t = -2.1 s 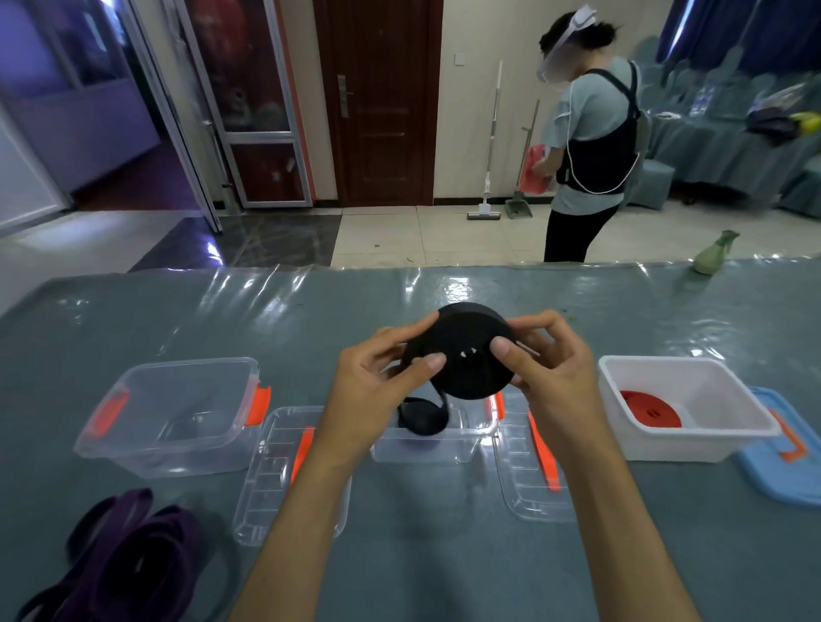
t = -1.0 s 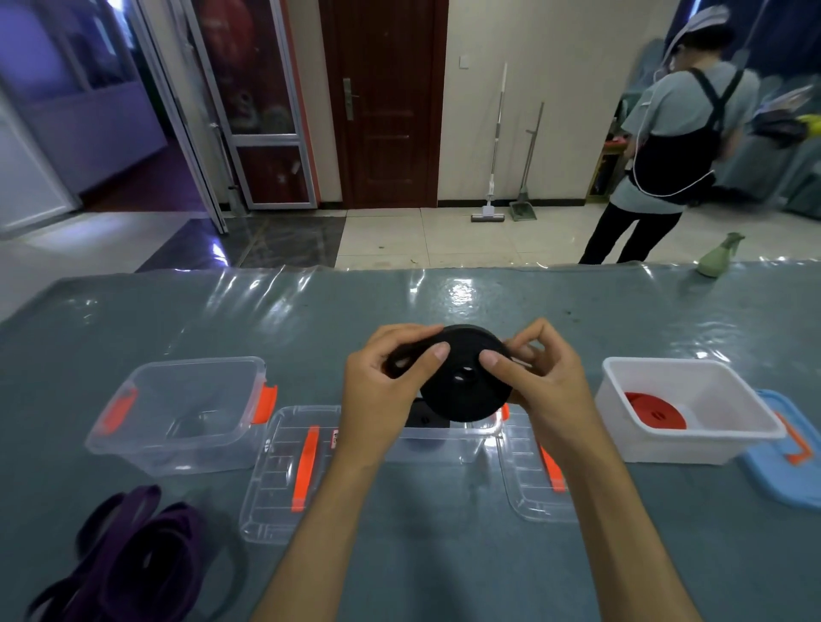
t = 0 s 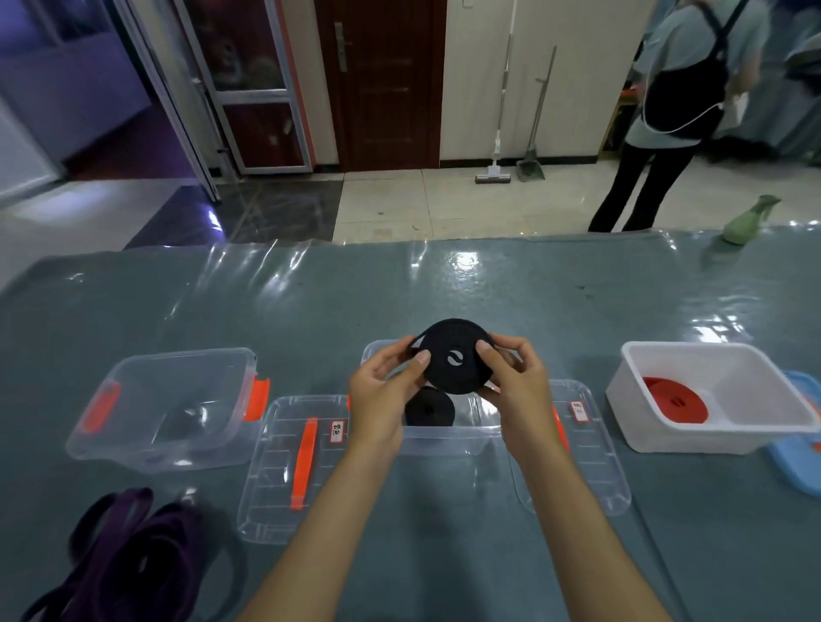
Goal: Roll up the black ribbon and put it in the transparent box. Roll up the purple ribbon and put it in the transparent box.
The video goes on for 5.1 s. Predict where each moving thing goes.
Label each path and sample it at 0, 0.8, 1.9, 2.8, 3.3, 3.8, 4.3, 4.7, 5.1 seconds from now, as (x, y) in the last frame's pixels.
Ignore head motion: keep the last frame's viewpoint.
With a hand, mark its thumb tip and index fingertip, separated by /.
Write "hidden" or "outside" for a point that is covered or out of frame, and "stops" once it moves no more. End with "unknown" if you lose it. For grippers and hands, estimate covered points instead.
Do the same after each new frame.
black ribbon roll: (454, 355) (431, 401) stops
purple ribbon: (126, 554) (126, 554) (126, 554) (153, 581) (183, 553) (167, 505) (156, 514) (180, 503) (149, 517)
left hand: (425, 358)/(415, 343) (414, 395)/(411, 386) (390, 537)/(401, 520) (129, 562)/(128, 538) (70, 567)/(62, 566) outside/(15, 500) outside/(25, 496) outside/(4, 531) outside
right hand: (480, 347)/(483, 342) (448, 397)/(452, 404) (511, 504)/(502, 485) (250, 556)/(255, 544) (177, 585)/(184, 556) (153, 536)/(174, 509) (70, 509)/(55, 501) (105, 452)/(104, 449) (68, 528)/(81, 485)

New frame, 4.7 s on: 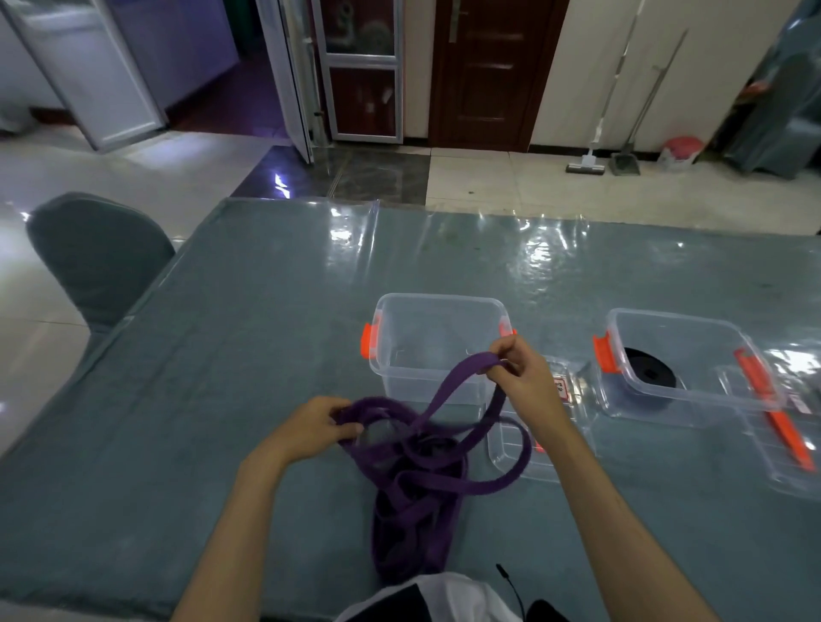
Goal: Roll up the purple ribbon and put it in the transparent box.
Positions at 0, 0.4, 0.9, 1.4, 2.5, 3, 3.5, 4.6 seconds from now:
purple ribbon: (430, 430) (408, 439) (414, 367) (427, 353) (446, 337) (452, 324) (462, 304) (454, 296)
left hand: (358, 429)/(363, 423) (353, 369)/(351, 356) (413, 290)/(395, 243) (442, 308)/(429, 289) (455, 318)/(447, 304) (454, 313)/(445, 288) (453, 298)/(457, 268) (441, 289)/(437, 281)
right hand: (481, 367)/(487, 364) (451, 427)/(443, 394) (412, 311)/(398, 291) (436, 318)/(437, 295) (466, 303)/(453, 321) (473, 291)/(463, 292) (474, 289)/(473, 278) (463, 293)/(469, 270)

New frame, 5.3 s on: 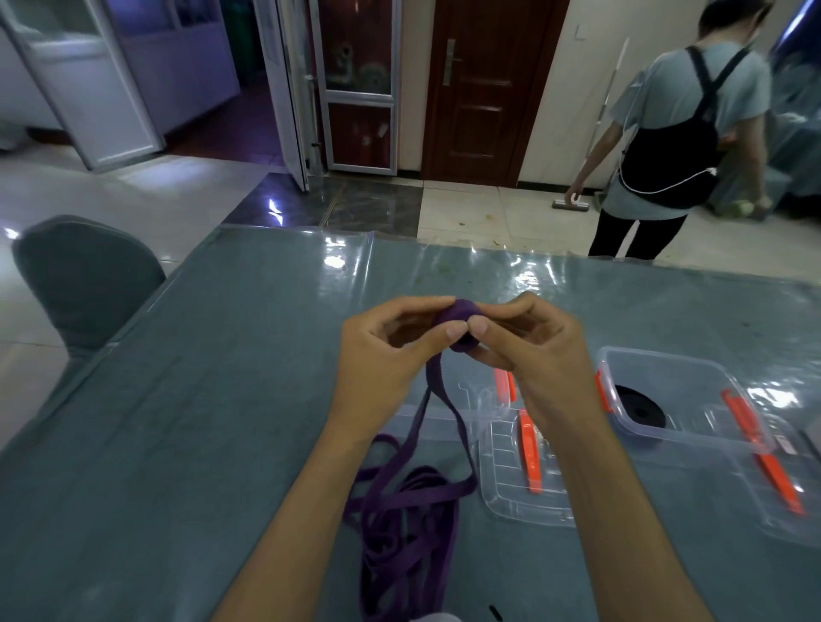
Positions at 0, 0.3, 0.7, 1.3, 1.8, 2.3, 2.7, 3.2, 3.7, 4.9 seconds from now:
purple ribbon: (458, 324) (459, 293) (476, 235) (472, 256) (468, 285) (486, 268) (478, 266) (479, 279) (495, 273) (482, 291)
left hand: (454, 328)/(448, 300) (458, 311)/(449, 276) (476, 263)/(464, 230) (473, 261)/(447, 213) (457, 289)/(439, 267) (467, 287)/(464, 252) (462, 287)/(456, 246) (465, 287)/(444, 256) (474, 282)/(469, 241) (474, 298)/(451, 243)
right hand: (478, 326)/(483, 317) (475, 296)/(478, 272) (496, 233)/(501, 207) (503, 248)/(502, 248) (486, 276)/(499, 271) (498, 267)/(515, 249) (497, 265)/(504, 256) (498, 268)/(514, 254) (520, 263)/(523, 246) (495, 264)/(502, 254)

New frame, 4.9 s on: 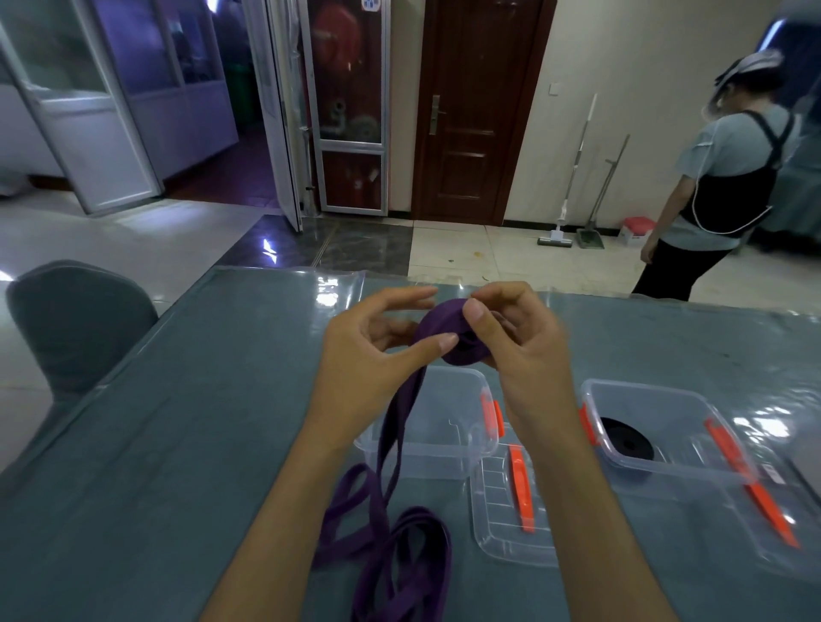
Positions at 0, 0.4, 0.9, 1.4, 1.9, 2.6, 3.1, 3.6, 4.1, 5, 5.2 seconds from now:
purple ribbon: (458, 332) (465, 315) (463, 281) (472, 259) (493, 223) (475, 307) (513, 338) (543, 317) (554, 283) (378, 300) (375, 300)
left hand: (450, 339)/(429, 289) (453, 332)/(431, 284) (450, 273)/(421, 222) (457, 251)/(432, 199) (471, 218)/(436, 163) (453, 291)/(420, 234) (489, 341)/(471, 314) (518, 311)/(511, 287) (519, 298)/(520, 250) (351, 274)/(343, 256) (347, 306)/(348, 269)
right hand: (468, 308)/(475, 299) (478, 299)/(491, 287) (482, 277)/(491, 245) (498, 249)/(519, 241) (524, 204)/(548, 179) (502, 290)/(511, 282) (529, 326)/(541, 304) (572, 302)/(572, 279) (582, 277)/(590, 265) (410, 285)/(427, 283) (403, 292)/(418, 290)

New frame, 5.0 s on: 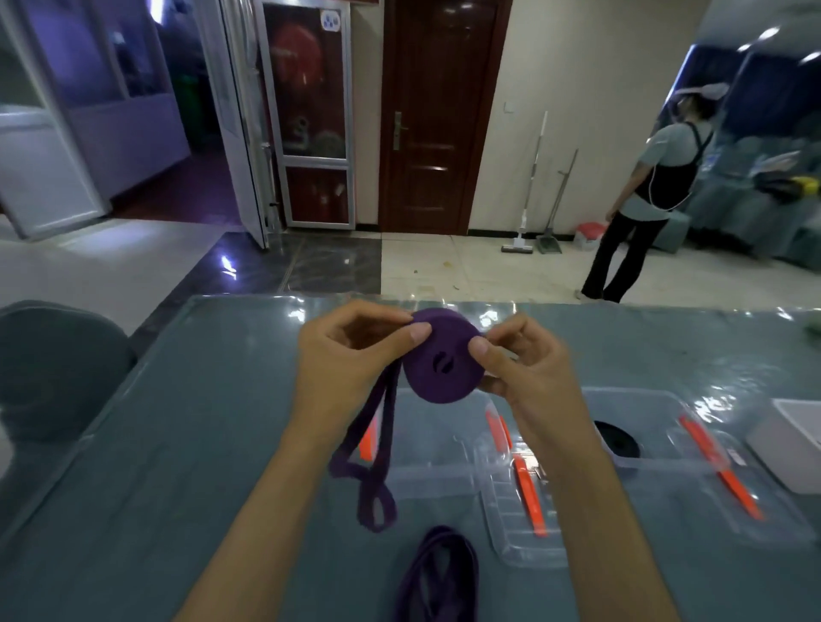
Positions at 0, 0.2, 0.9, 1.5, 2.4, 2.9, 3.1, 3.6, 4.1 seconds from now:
purple ribbon: (444, 357) (437, 354) (461, 344) (485, 342) (495, 371) (508, 403) (510, 407) (514, 451) (512, 433)
left hand: (420, 335)/(408, 317) (412, 362)/(407, 326) (438, 340)/(436, 316) (457, 344)/(451, 320) (474, 369)/(473, 341) (489, 394)/(482, 372) (487, 400)/(488, 371) (498, 424)/(493, 393) (428, 501)/(437, 467)
right hand: (474, 343)/(482, 336) (467, 348)/(474, 342) (482, 333)/(493, 328) (500, 328)/(505, 314) (515, 361)/(527, 360) (525, 388)/(536, 374) (530, 397)/(539, 392) (524, 435)/(521, 404) (535, 425)/(536, 401)

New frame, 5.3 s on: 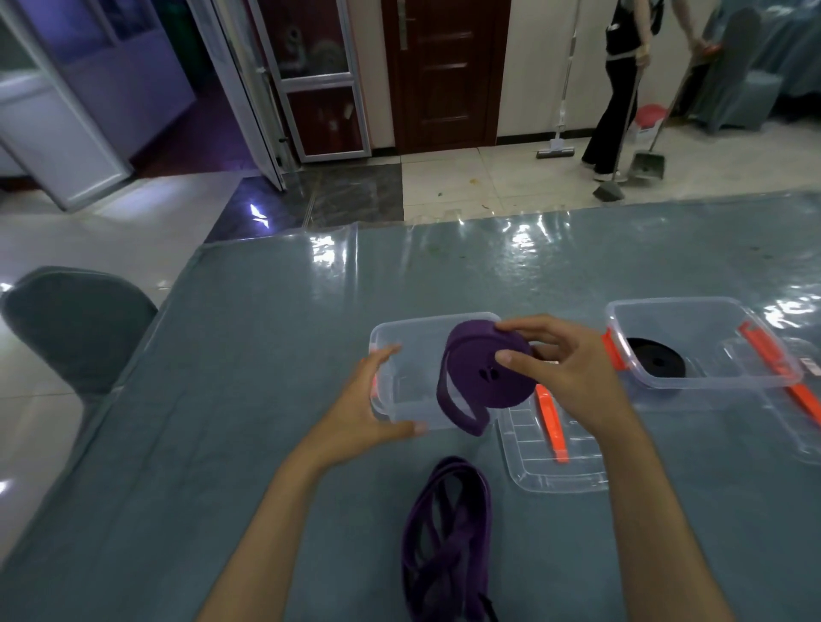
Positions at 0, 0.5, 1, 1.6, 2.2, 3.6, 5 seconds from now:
purple ribbon: (489, 367) (486, 369) (476, 361) (477, 376) (470, 388) (478, 408) (472, 364)
left hand: (422, 427)/(401, 349) (455, 359)/(447, 333) (455, 352)/(439, 328) (453, 362)/(455, 343) (457, 375)/(445, 340) (454, 386)/(447, 368) (433, 370)/(426, 374)
right hand: (499, 359)/(501, 326) (498, 357)/(499, 327) (491, 341)/(504, 334) (487, 363)/(483, 334) (482, 372)/(495, 346) (497, 392)/(483, 351) (483, 356)/(500, 343)

